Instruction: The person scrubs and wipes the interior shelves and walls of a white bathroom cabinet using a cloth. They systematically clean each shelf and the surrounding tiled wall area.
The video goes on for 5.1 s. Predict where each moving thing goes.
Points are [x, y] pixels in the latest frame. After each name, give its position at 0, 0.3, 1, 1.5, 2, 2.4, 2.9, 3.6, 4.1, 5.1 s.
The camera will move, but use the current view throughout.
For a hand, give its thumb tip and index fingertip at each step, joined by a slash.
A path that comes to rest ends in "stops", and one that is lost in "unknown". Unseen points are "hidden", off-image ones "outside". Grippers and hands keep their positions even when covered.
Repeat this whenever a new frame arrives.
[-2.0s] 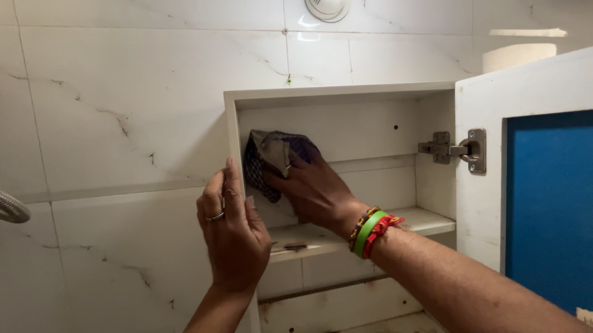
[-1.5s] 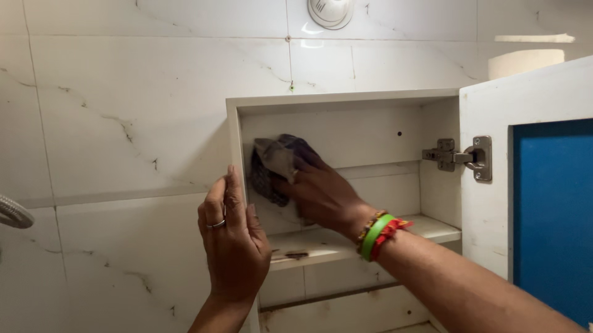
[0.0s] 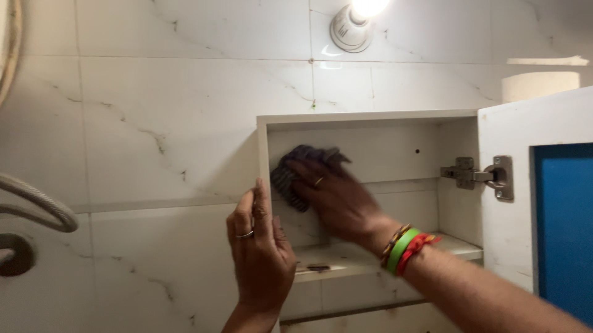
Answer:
checkered blue and grey cloth: [301, 171] [293, 150] [342, 150] [374, 148] [420, 141] [351, 148] [320, 143] [263, 136] [309, 159] [351, 150]
left hand: [276, 217]/[259, 180] [274, 219]/[256, 182] [268, 218]/[251, 180] [270, 217]/[252, 181] [271, 218]/[253, 182] [262, 217]/[249, 181] [257, 221]/[246, 184] [265, 216]/[246, 178] [271, 139]/[251, 106] [280, 125]/[279, 115]
right hand: [307, 198]/[288, 172] [276, 195]/[281, 151] [316, 167]/[331, 146] [357, 180]/[362, 158] [395, 165]/[431, 141] [314, 154]/[345, 140] [312, 156]/[305, 134] [257, 118]/[267, 120] [266, 104]/[269, 119] [306, 95]/[321, 122]

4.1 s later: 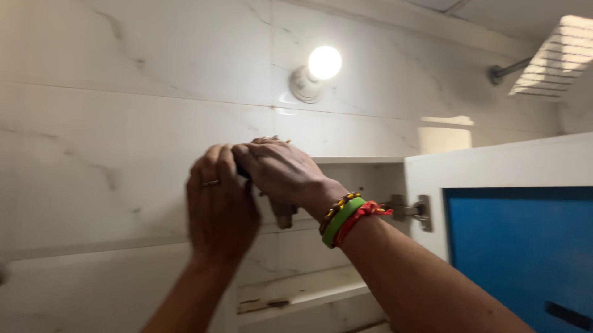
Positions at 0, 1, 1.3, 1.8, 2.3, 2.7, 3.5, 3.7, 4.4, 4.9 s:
checkered blue and grey cloth: [278, 199] [313, 191] [335, 176] [352, 179] [383, 174] [381, 182] [326, 187] [328, 177] [271, 176] [271, 174]
left hand: [244, 180]/[228, 149] [254, 167]/[254, 158] [245, 171]/[252, 160] [253, 165]/[260, 162] [251, 166]/[259, 162] [251, 165]/[259, 163] [264, 161]/[223, 147] [259, 155]/[210, 152] [245, 167]/[207, 150] [249, 166]/[211, 145]
right hand: [242, 148]/[239, 159] [277, 140]/[286, 164] [310, 143]/[312, 161] [320, 138]/[327, 165] [346, 132]/[365, 171] [335, 130]/[356, 162] [298, 133]/[314, 171] [270, 120]/[299, 173] [222, 131]/[231, 159] [225, 121]/[249, 162]

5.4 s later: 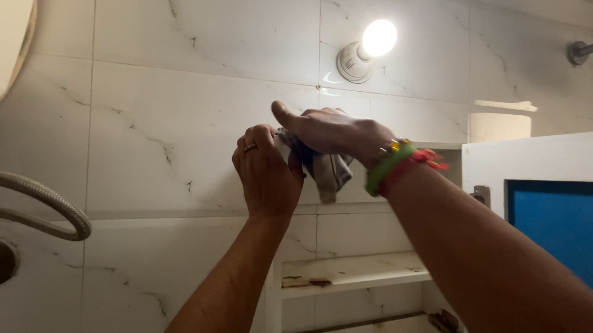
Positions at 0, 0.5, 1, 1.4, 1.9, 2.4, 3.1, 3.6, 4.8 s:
checkered blue and grey cloth: [320, 165] [322, 171] [331, 175] [341, 169] [342, 159] [341, 157] [366, 168] [370, 163] [398, 165]
left hand: [296, 151]/[275, 134] [297, 149]/[276, 136] [299, 138]/[295, 132] [306, 138]/[300, 136] [308, 139]/[300, 137] [302, 142]/[297, 138] [314, 141]/[304, 142] stops
right hand: [277, 109]/[297, 148] [290, 111]/[307, 153] [310, 123]/[320, 140] [308, 127]/[318, 144] [315, 120]/[322, 133] [308, 125]/[328, 136] [340, 127]/[344, 139] [340, 128]/[346, 136] [371, 125]/[370, 132]

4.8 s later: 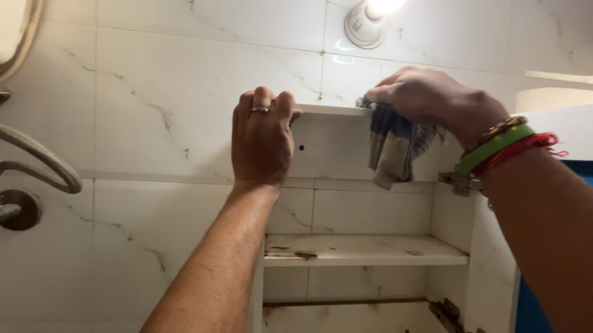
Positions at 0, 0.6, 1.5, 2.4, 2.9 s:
checkered blue and grey cloth: [397, 141] [404, 137] [412, 132] [427, 132] [438, 133]
right hand: [367, 95]/[370, 103] [375, 95]/[374, 102] [389, 98]/[392, 107] [406, 101]/[409, 112] [417, 105]/[421, 115]

